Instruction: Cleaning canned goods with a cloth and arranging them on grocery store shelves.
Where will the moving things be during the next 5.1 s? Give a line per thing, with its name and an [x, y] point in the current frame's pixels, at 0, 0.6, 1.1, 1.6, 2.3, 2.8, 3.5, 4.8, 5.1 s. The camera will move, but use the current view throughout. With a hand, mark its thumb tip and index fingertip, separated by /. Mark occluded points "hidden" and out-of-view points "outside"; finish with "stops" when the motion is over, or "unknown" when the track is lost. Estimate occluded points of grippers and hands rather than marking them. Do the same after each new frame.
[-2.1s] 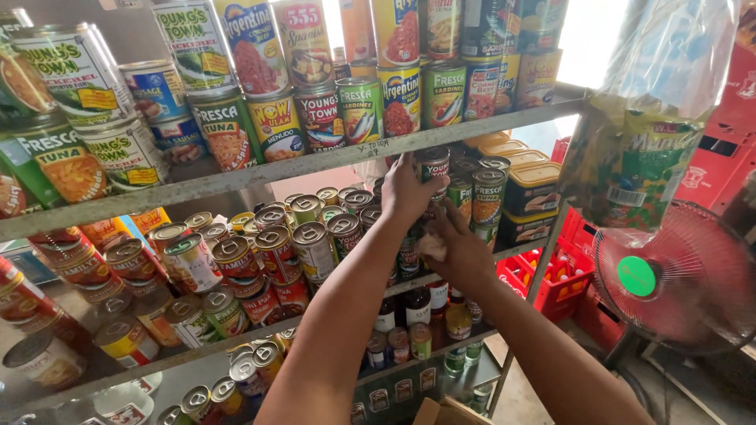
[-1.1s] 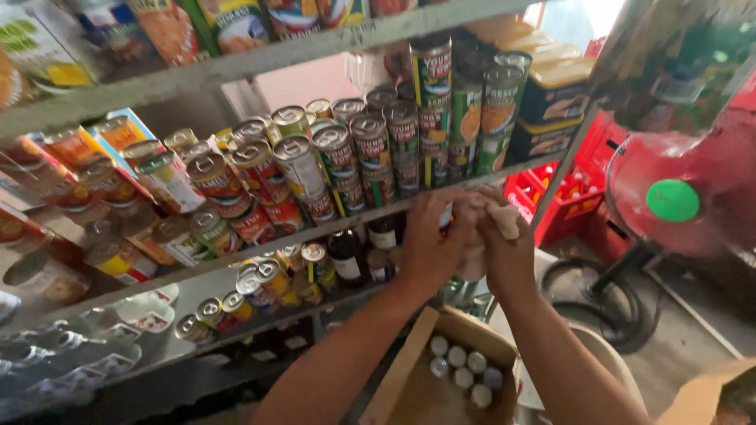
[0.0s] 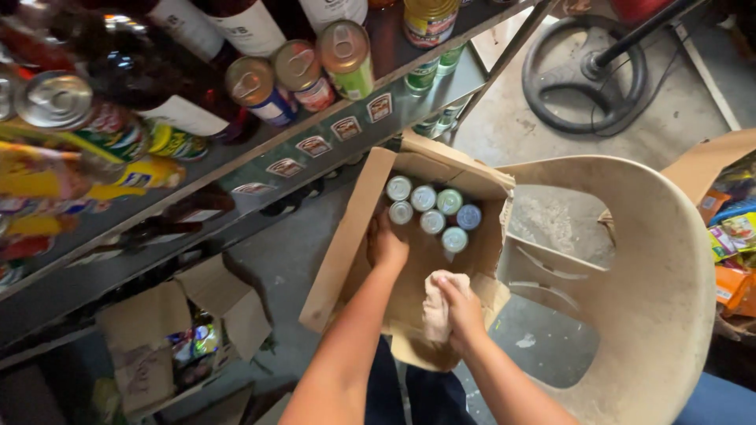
beige cleaning cloth: [441, 307] [439, 286] [409, 316] outside outside outside [415, 415] [254, 308] [334, 222]
small yellow can: [400, 213] [398, 242] [368, 285] [366, 334] outside outside outside [271, 266] [286, 230]
left hand: [405, 235]/[387, 210] [413, 250]/[392, 234] [371, 273]/[372, 259] [432, 366]/[424, 311] outside outside/[390, 415] outside [257, 248]/[279, 240] [274, 222]/[278, 208]
right hand: [444, 278]/[436, 275] [441, 262]/[435, 260] [392, 309]/[397, 284] outside outside outside [416, 381]/[379, 341] [230, 322]/[215, 301] [317, 209]/[319, 198]

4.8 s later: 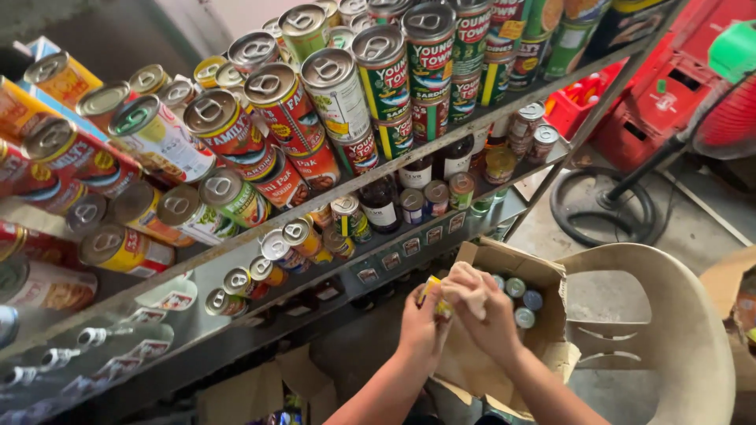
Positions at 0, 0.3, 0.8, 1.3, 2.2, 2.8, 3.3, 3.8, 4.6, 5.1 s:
beige cleaning cloth: [467, 288] [473, 265] [438, 259] [433, 247] [444, 268] [447, 260] [488, 313] [495, 290] [531, 299] [537, 246]
small yellow can: [435, 296] [439, 277] [419, 209] [417, 195] [409, 196] stops
green Young's Town sardine can: [348, 216] [348, 216] [348, 216] [348, 216] [348, 216] [384, 250] [427, 272] [477, 297] [516, 290] [498, 225]
left hand: [428, 285]/[435, 283] [436, 270]/[427, 268] [432, 217]/[407, 192] [426, 204]/[418, 192] [366, 225]/[337, 211] [399, 258]/[370, 241] [498, 313]/[480, 282] [507, 308]/[480, 275] [556, 322]/[512, 278] [540, 268]/[499, 199]
right hand: [453, 298]/[446, 287] [465, 258]/[463, 254] [427, 269]/[428, 225] [424, 258]/[423, 209] [427, 260]/[429, 232] [442, 248]/[436, 232] [487, 323]/[478, 296] [490, 294]/[485, 268] [526, 259]/[493, 259] [530, 210]/[497, 205]

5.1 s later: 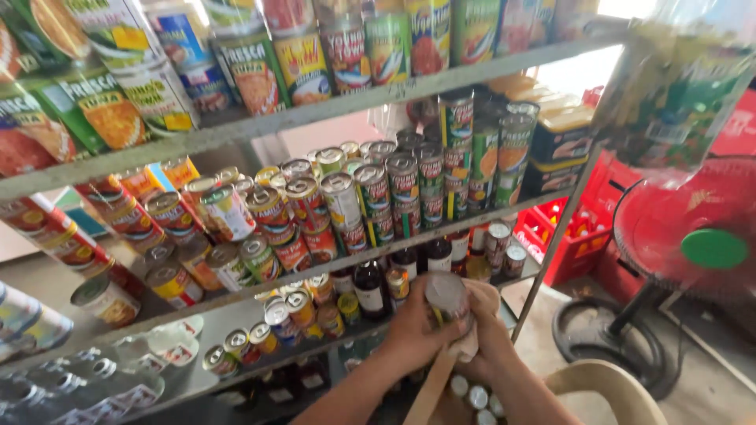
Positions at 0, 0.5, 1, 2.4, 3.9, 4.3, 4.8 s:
beige cleaning cloth: [475, 321] [454, 195] [434, 185] [497, 353] outside outside [500, 398]
green Young's Town sardine can: [446, 301] [417, 133] [419, 128] hidden hidden hidden hidden
small yellow can: hidden hidden hidden hidden [477, 411] [466, 414] [474, 393]
left hand: [463, 328]/[440, 275] [434, 152]/[395, 123] [438, 141]/[404, 120] [491, 350]/[491, 329] outside/[476, 409] [476, 424]/[462, 401] [467, 381]/[474, 386]
right hand: [468, 290]/[447, 286] [440, 210]/[450, 180] [423, 204]/[443, 151] [512, 326]/[489, 316] outside outside [490, 397]/[490, 384]

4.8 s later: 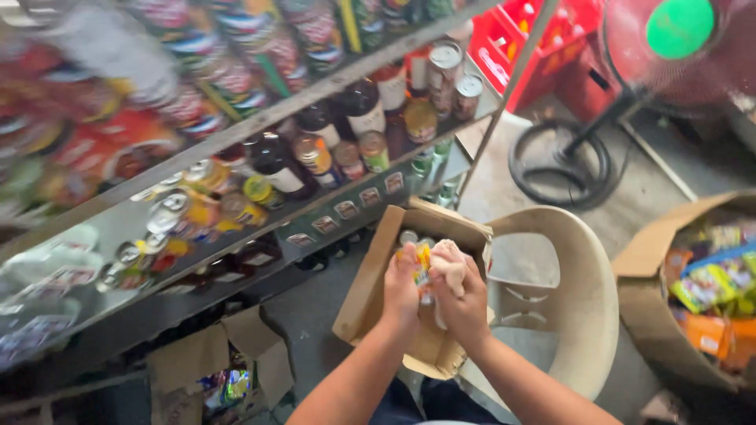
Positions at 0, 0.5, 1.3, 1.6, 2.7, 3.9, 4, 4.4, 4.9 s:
beige cleaning cloth: [448, 272] [433, 284] [413, 347] [380, 392] [328, 296] [384, 296] [390, 316] [326, 306] [265, 249]
small yellow can: [421, 262] [427, 299] [398, 331] [385, 328] [332, 317] [339, 314] [324, 290] [304, 272] [230, 196]
left hand: [412, 251]/[421, 253] [464, 327]/[426, 280] [425, 362]/[393, 320] [411, 363]/[382, 322] [334, 350]/[308, 304] [357, 336]/[320, 295] [342, 306]/[323, 283] [309, 278]/[291, 260] [237, 202]/[195, 184]
right hand: [436, 272]/[436, 257] [426, 306]/[418, 287] [410, 351]/[397, 336] [378, 398]/[362, 365] [318, 302]/[321, 268] [367, 297]/[365, 294] [374, 325]/[385, 312] [326, 326]/[316, 278] [262, 269]/[256, 199]

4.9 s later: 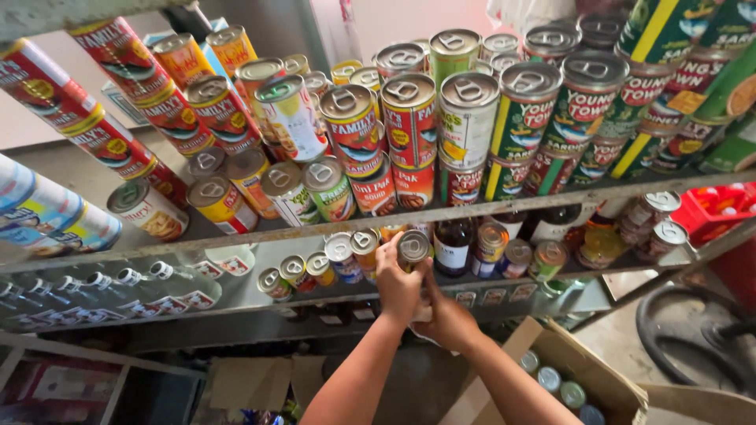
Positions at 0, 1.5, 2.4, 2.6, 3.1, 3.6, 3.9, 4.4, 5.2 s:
beige cleaning cloth: [423, 309] [551, 422] outside [613, 389] [613, 420] outside outside outside outside
small yellow can: [412, 250] [416, 233] stops
green Fresca tuna can: [564, 412] [564, 412] [555, 409] [560, 397] outside outside hidden hidden outside
left hand: [428, 260]/[401, 233] [537, 411]/[537, 402] [566, 423]/[549, 393] [584, 420]/[573, 390] outside/[570, 397] outside outside outside outside
right hand: [413, 327]/[431, 261] [558, 397]/[546, 390] outside [604, 389]/[603, 374] [618, 408]/[598, 374] outside outside outside outside/[531, 418]

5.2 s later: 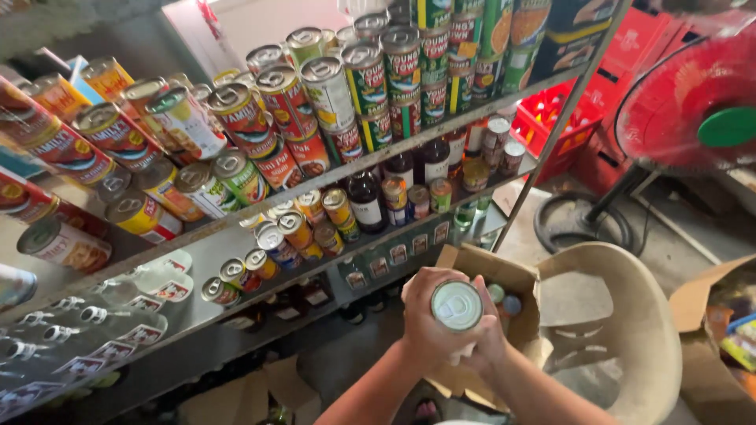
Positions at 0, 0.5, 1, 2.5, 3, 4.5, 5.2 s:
beige cleaning cloth: [470, 342] [463, 325] [493, 275] [489, 195] [499, 311] [517, 258] [449, 297]
green Fresca tuna can: [456, 306] [445, 283] [453, 256] [481, 145] [478, 151] stops
white and orange can: [472, 278] [472, 278] [472, 278] [472, 278] [472, 278] [490, 276] hidden
left hand: [482, 318]/[455, 277] [480, 292]/[445, 258] [432, 233]/[444, 240] [502, 141]/[478, 128] [487, 283]/[484, 275] [499, 268]/[473, 232] [471, 312]/[432, 251]
right hand: [481, 273]/[440, 281] [466, 268]/[452, 275] [479, 281]/[480, 268] [484, 200]/[499, 167] [493, 309]/[493, 313] [501, 233]/[489, 234] [442, 310]/[447, 289]

